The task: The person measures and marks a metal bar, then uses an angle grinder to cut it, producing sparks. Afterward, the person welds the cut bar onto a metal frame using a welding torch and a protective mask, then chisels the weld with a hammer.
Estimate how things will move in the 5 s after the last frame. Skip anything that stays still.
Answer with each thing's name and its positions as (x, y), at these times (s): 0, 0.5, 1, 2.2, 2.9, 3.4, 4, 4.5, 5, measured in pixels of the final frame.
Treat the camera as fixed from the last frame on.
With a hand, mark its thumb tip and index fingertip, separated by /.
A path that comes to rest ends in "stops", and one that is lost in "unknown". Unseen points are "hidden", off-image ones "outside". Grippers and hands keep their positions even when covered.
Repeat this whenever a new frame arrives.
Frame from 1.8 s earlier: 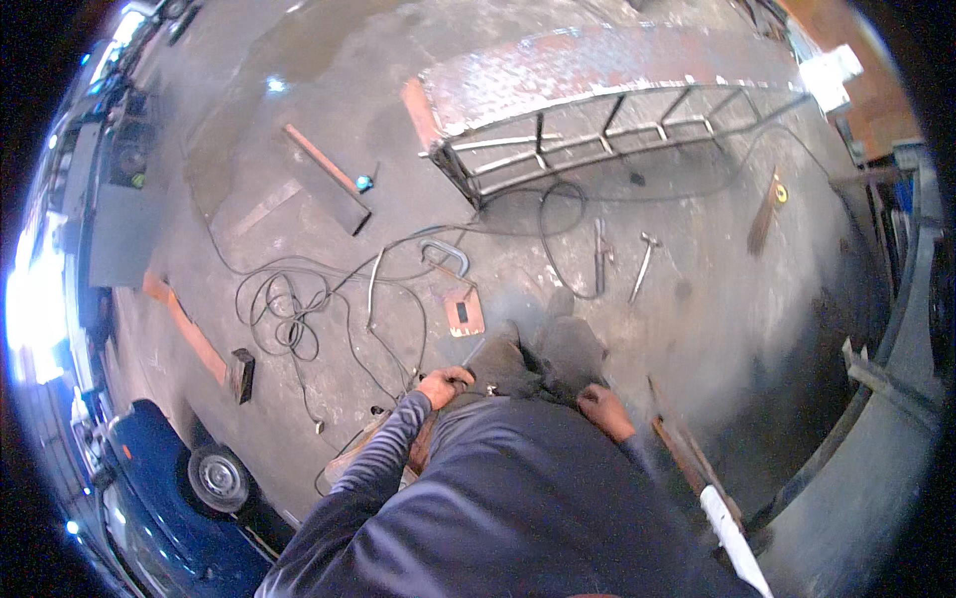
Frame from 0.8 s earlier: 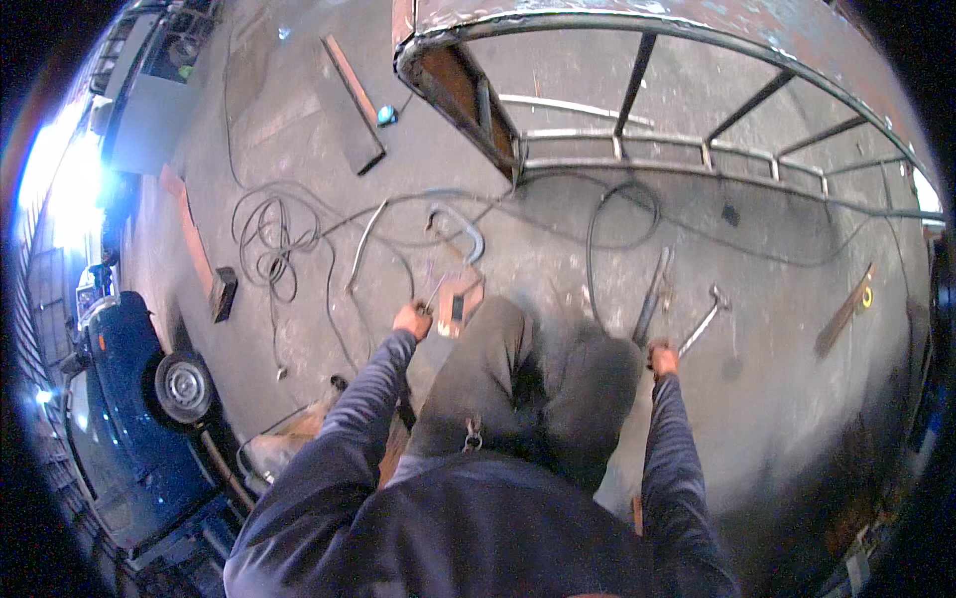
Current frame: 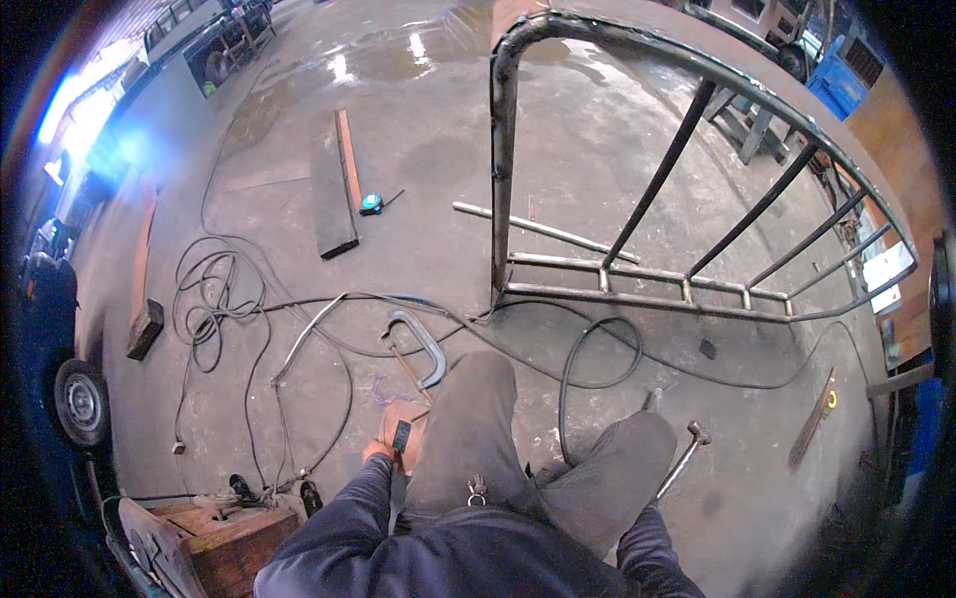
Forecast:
wooden welding shield with dark window: (402, 434) (410, 434) (383, 437) (258, 89) outside (298, 107) hidden hidden hidden
welding electrode holder with cable: (653, 401) (737, 394) (804, 309) hidden hidden hidden (750, 104) (722, 101) (713, 134)
left hand: (395, 451)/(379, 448) (399, 454)/(378, 450) (375, 454)/(367, 444) (55, 253)/(162, 196) unknown
right hand: (625, 456)/(637, 454) (714, 416)/(727, 404) (785, 353)/(795, 318) unknown

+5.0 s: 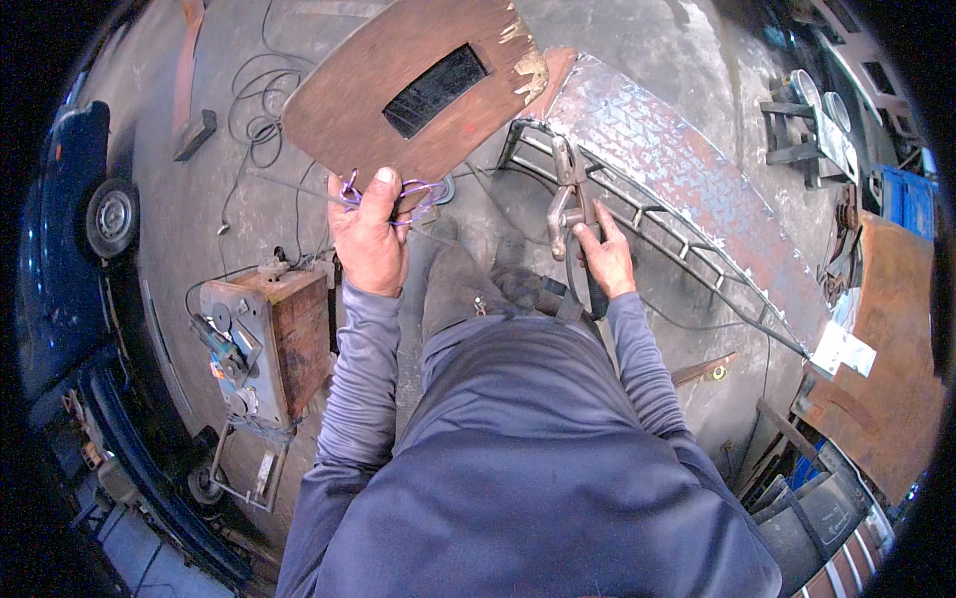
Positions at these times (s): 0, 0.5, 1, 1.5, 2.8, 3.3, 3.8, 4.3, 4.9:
wooden welding shield with dark window: (418, 87) (455, 101) (540, 159) (450, 100) (539, 148) (493, 114) (430, 93) (519, 127) (537, 139)
welding electrode holder with cable: (574, 206) (573, 206) (580, 243) (579, 202) (580, 238) (581, 208) (571, 197) (576, 223) (576, 236)
thin welding rod: (336, 199) (359, 202) (419, 212) (372, 214) (419, 213) (383, 208) (348, 203) (400, 209) (407, 197)
left hand: (385, 169)/(370, 149) (413, 178)/(402, 156) (481, 218)/(481, 177) (413, 184)/(400, 163) (474, 210)/(467, 167) (440, 189)/(429, 157) (388, 172)/(389, 175) (454, 196)/(444, 160) (474, 204)/(469, 165)

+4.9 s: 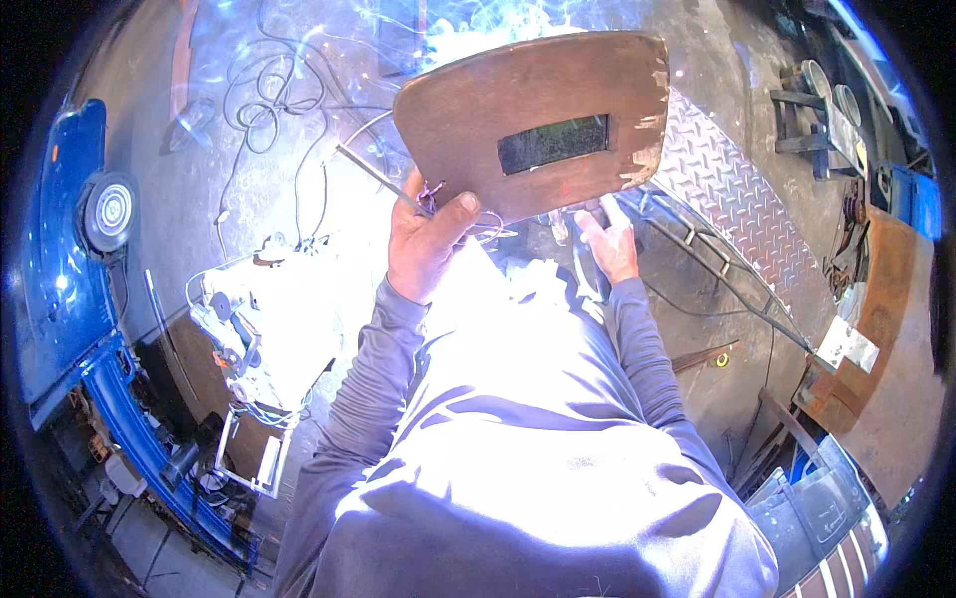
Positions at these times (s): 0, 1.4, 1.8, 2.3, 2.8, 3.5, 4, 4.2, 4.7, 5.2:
wooden welding shield with dark window: (538, 129) (392, 276) (392, 228) (422, 200) (431, 222) (439, 204) (461, 214) (486, 209) (598, 216) (619, 168)
welding electrode holder with cable: (580, 224) (337, 162) (340, 160) (370, 190) (394, 214) (399, 219) (403, 223) (417, 230) (476, 204) (500, 185)
ball-peen hammer: hidden (579, 307) (579, 307) (579, 307) (579, 307) (569, 302) (619, 381) (677, 375) (704, 193) (638, 72)
thin welding rod: (400, 191) hidden hidden hidden hidden hidden hidden hidden (571, 301) (551, 197)
left hand: (470, 199)/(466, 156) (338, 245)/(363, 228) (341, 216)/(356, 210) (374, 204)/(376, 215) (404, 221)/(404, 230) (425, 205)/(419, 209) (429, 223)/(425, 231) (448, 232)/(445, 239) (553, 238)/(549, 229) (592, 190)/(585, 189)
right hand: (580, 216)/(596, 195) (371, 224)/(371, 199) (516, 323)/(519, 317) (523, 367)/(518, 370) (548, 324)/(557, 322) (544, 302)/(541, 305) (577, 391)/(582, 382) (646, 377)/(652, 363) (703, 208)/(703, 173) (642, 79)/(631, 55)

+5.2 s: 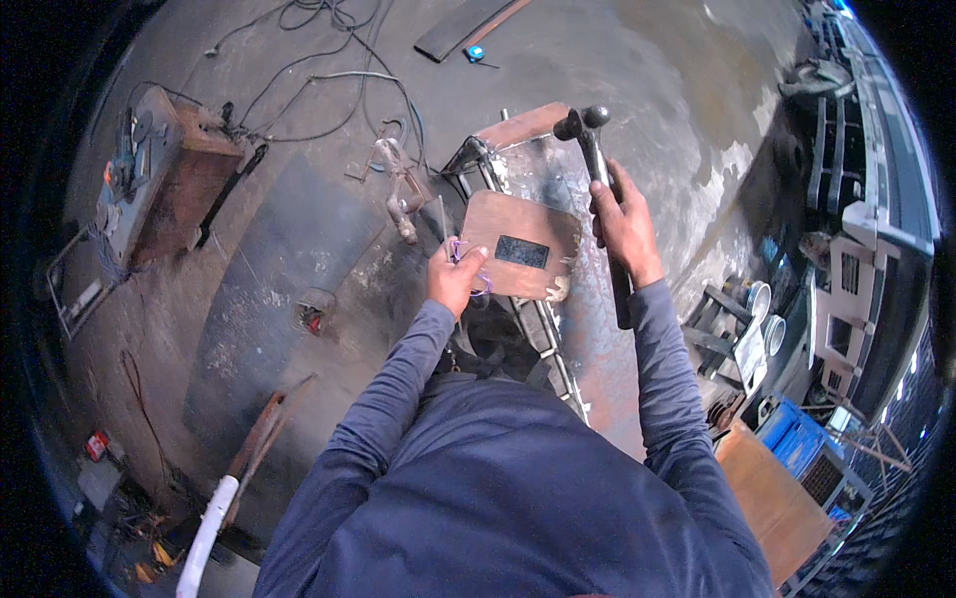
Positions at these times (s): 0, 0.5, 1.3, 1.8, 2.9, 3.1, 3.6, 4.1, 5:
wooden welding shield with dark window: (520, 248) (522, 251) (523, 251) (521, 249) (512, 249) (506, 250) (494, 248) (466, 251) (541, 301)
welding electrode holder with cable: (409, 191) (407, 217) (406, 212) (405, 211) (405, 212) (401, 212) (406, 212) (358, 192) (596, 190)
ball-peen hammer: (600, 182) (611, 158) (575, 139) (573, 144) (571, 147) (561, 148) (596, 178) (589, 284) (605, 246)
thin welding rod: (444, 232) (443, 248) (443, 236) (444, 237) hidden hidden hidden (377, 271) (306, 269)
left hand: (482, 250)/(477, 245) (481, 258)/(474, 256) (481, 255)/(475, 253) (481, 251)/(474, 249) (471, 255)/(466, 253) (465, 252)/(460, 251) (453, 254)/(447, 244) (419, 269)/(403, 242) (455, 313)/(445, 276)
right hand: (597, 186)/(607, 164) (614, 150)/(622, 130) (581, 160)/(584, 129) (580, 156)/(580, 129) (582, 170)/(586, 140) (572, 169)/(571, 141) (608, 202)/(602, 179) (594, 296)/(600, 281) (597, 256)/(592, 236)

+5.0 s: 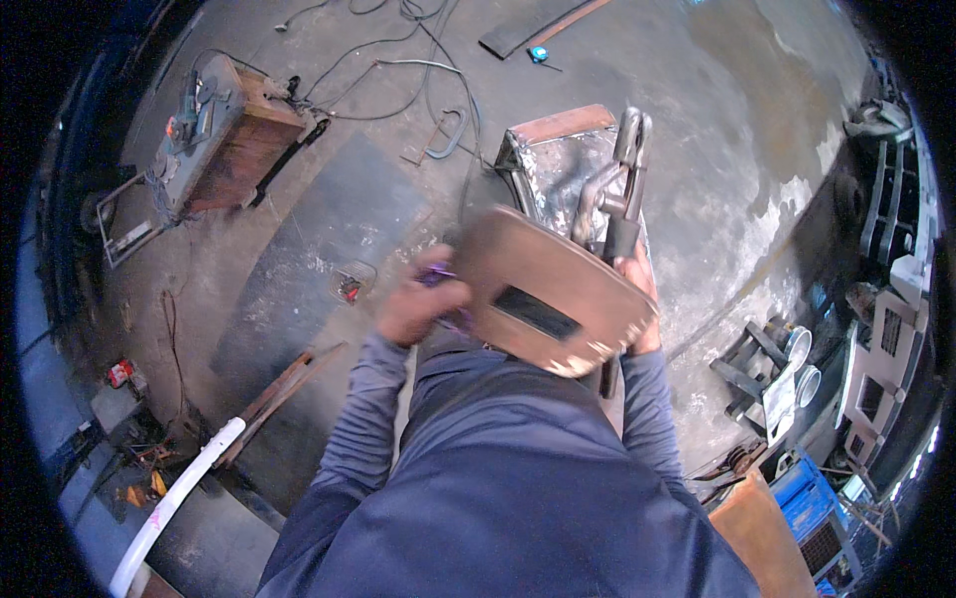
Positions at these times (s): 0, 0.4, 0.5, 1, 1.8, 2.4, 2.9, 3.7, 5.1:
wooden welding shield with dark window: (547, 296) (373, 125) (384, 117) (416, 101) (429, 108) (538, 156) (452, 122) (430, 113) (480, 285)
welding electrode holder with cable: (621, 194) (589, 244) (592, 241) (579, 232) (574, 232) (571, 286) (576, 238) (571, 233) (463, 132)
thin welding rod: (326, 229) (289, 223) (296, 214) (318, 192) (328, 197) (392, 206) (339, 208) (334, 207) (394, 234)
left hand: (460, 292)/(458, 257) (300, 190)/(314, 176) (305, 181)/(324, 168) (334, 153)/(348, 140) (357, 163)/(351, 150) (463, 194)/(451, 170) (403, 188)/(372, 158) (362, 170)/(352, 153) (417, 262)/(431, 236)
right hand: (613, 261)/(614, 241) (592, 286)/(600, 262) (591, 281)/(601, 259) (584, 270)/(594, 250) (577, 268)/(589, 249) (576, 267)/(580, 258) (579, 270)/(591, 249) (575, 269)/(585, 248) (456, 175)/(465, 164)

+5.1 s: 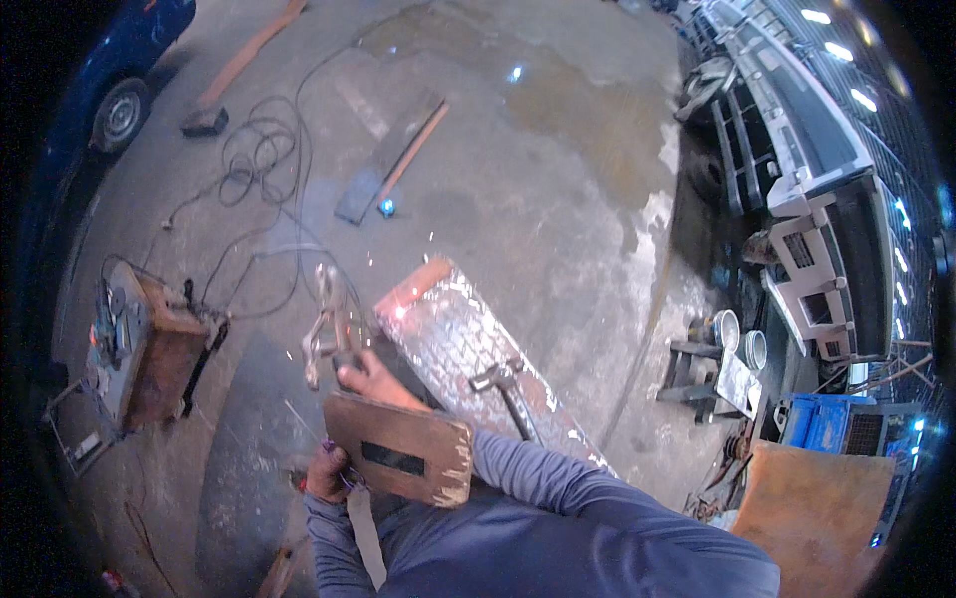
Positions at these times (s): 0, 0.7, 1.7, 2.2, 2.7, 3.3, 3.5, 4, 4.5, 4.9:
wooden welding shield with dark window: (397, 451) (366, 419) (336, 414) (338, 419) (330, 425) (336, 418) (335, 419) (335, 419) (344, 429) (397, 437)
welding electrode holder with cable: (335, 329) (298, 371) (268, 388) (270, 398) (266, 409) (273, 402) (270, 401) (270, 396) (265, 388) (287, 343)
ball-peen hammer: (512, 401) (517, 411) (461, 378) (453, 326) (453, 305) (448, 313) (447, 312) (453, 306) (500, 393) (502, 393)
thin welding rod: (312, 434) (309, 441) (284, 447) (291, 455) (290, 469) (290, 457) (288, 459) (291, 461) (292, 463) (303, 441)
left hand: (339, 451)/(342, 425) (321, 439)/(333, 421) (304, 447)/(308, 428) (304, 451)/(310, 433) (301, 462)/(309, 444) (302, 453)/(309, 435) (302, 457)/(310, 439) (300, 454)/(307, 439) (302, 458)/(308, 436) (334, 448)/(332, 415)
right hand: (342, 369)/(347, 353) (528, 423)/(543, 401) (444, 384)/(448, 357) (442, 315)/(449, 284) (447, 297)/(451, 268) (447, 304)/(454, 275) (446, 313)/(451, 286) (455, 313)/(462, 288) (507, 401)/(507, 375) (493, 401)/(493, 382)

